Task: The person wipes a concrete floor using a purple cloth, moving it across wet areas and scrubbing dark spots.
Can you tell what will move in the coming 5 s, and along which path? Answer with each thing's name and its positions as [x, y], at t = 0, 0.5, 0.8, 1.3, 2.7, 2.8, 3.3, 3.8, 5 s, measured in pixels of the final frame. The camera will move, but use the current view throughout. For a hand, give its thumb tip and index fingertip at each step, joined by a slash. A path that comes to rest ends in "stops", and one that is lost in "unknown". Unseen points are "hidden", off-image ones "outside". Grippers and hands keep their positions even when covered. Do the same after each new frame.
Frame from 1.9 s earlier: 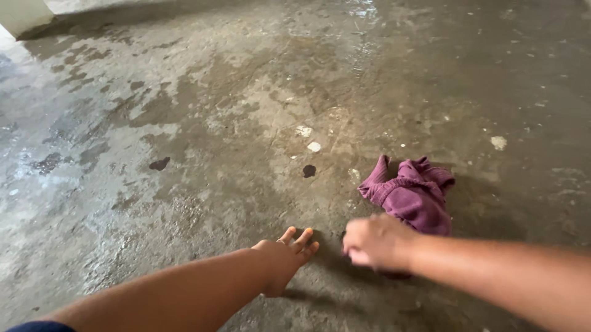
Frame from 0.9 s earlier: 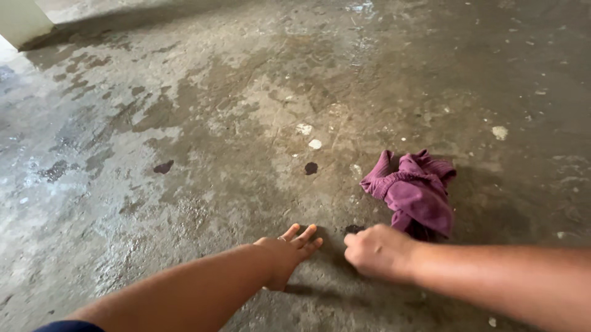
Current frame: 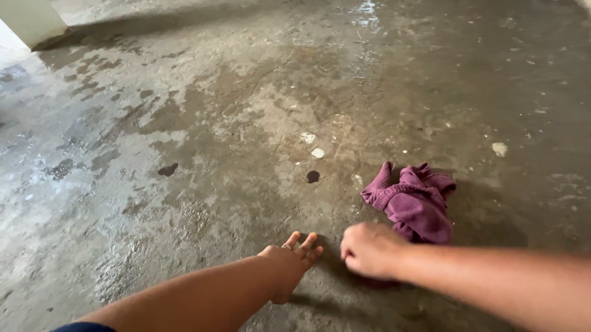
purple cloth: [412, 205] [409, 208] [408, 223] [412, 223] [396, 194] [393, 192] [386, 189] [400, 191] [401, 194]
left hand: [277, 294]/[320, 249] [274, 297]/[318, 249] [282, 294]/[324, 247] [282, 292]/[324, 247] [300, 219]/[287, 180] stops
right hand: [352, 258]/[351, 258] [341, 266]/[340, 264] [367, 215]/[367, 214] [381, 224]/[384, 219] [315, 188]/[313, 179] [309, 200]/[306, 192] [315, 189]/[313, 187] [316, 194]/[314, 190] [318, 186]/[316, 183]

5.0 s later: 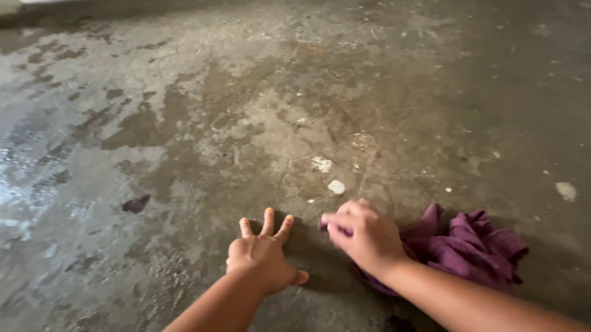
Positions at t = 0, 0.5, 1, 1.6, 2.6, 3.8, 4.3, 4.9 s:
purple cloth: [448, 251] [449, 255] [450, 253] [451, 256] [448, 253] [452, 261] [461, 263] [465, 261]
left hand: [306, 284]/[289, 215] [302, 284]/[288, 217] [303, 283]/[288, 216] [307, 285]/[290, 218] [307, 285]/[291, 215] [318, 288]/[300, 217] [320, 287]/[303, 215] [324, 291]/[307, 215]
right hand: [330, 230]/[326, 224] [337, 219]/[338, 218] [344, 220]/[347, 219] [337, 240]/[339, 240] [352, 213]/[354, 212] [361, 200]/[363, 201] [375, 195]/[377, 194] [370, 211]/[376, 207]

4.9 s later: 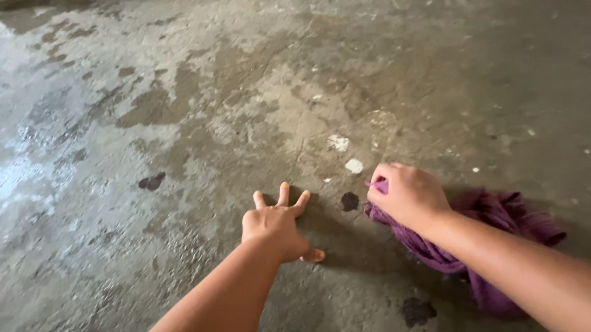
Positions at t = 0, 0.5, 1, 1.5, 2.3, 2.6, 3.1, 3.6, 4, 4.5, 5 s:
purple cloth: [466, 240] [458, 251] [464, 251] [476, 237] [474, 231] [459, 228] [383, 224] [340, 238] [317, 228] [308, 222] [315, 229]
left hand: [320, 263]/[307, 191] [318, 265]/[305, 193] [314, 265]/[303, 193] [315, 263]/[303, 190] [198, 260]/[193, 222] [209, 218]/[170, 206] [315, 214]/[272, 194] [178, 275]/[137, 243] [145, 314]/[106, 286] [211, 252]/[142, 240] [227, 256]/[157, 233]
right hand: [371, 187]/[378, 183] [372, 190]/[375, 184] [368, 201]/[373, 199] [359, 226]/[364, 222] [406, 211]/[373, 195] [428, 184]/[383, 167] [408, 141]/[352, 122] [268, 169]/[235, 158] [227, 177]/[225, 160] [200, 213]/[185, 206] [228, 158]/[223, 156]

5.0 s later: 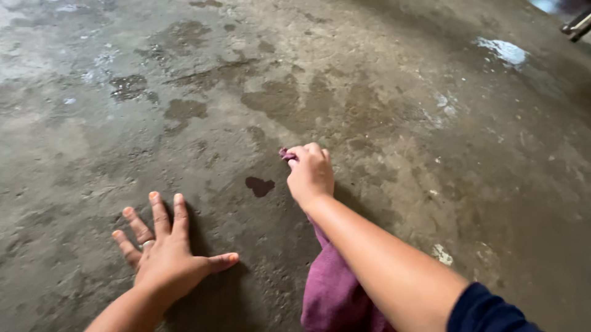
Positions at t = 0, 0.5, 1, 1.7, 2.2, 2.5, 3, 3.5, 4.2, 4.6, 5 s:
purple cloth: [334, 281] [332, 283] [313, 282] [329, 278] [334, 267] [313, 269] [294, 283] [291, 285] [305, 251] [310, 266] [312, 247]
left hand: [235, 260]/[174, 194] [238, 259]/[180, 197] [212, 252]/[155, 194] [225, 259]/[166, 199] [224, 255]/[170, 190] [216, 252]/[163, 192] [204, 248]/[153, 178] [211, 248]/[158, 186] [212, 244]/[155, 182] stops
right hand: [286, 163]/[282, 158] [285, 173]/[275, 166] [288, 201]/[279, 188] [293, 163]/[287, 154] [203, 235]/[198, 229] [284, 164]/[280, 154] [262, 195]/[266, 183] [236, 168]/[235, 164] [211, 205]/[208, 193] [287, 152]/[292, 146] [206, 210]/[203, 199]

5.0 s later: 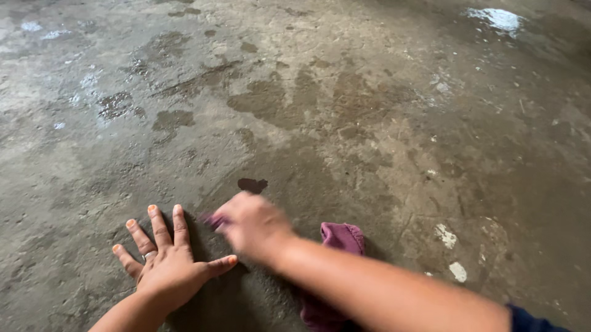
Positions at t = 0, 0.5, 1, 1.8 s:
purple cloth: [332, 258] [337, 279] [319, 313] [400, 324]
left hand: [231, 260]/[173, 204] [235, 260]/[173, 209] [214, 243]/[186, 212] [318, 315]/[317, 259]
right hand: [223, 230]/[218, 219] [310, 183]/[310, 175] [325, 277]/[324, 259] [474, 329]/[482, 322]

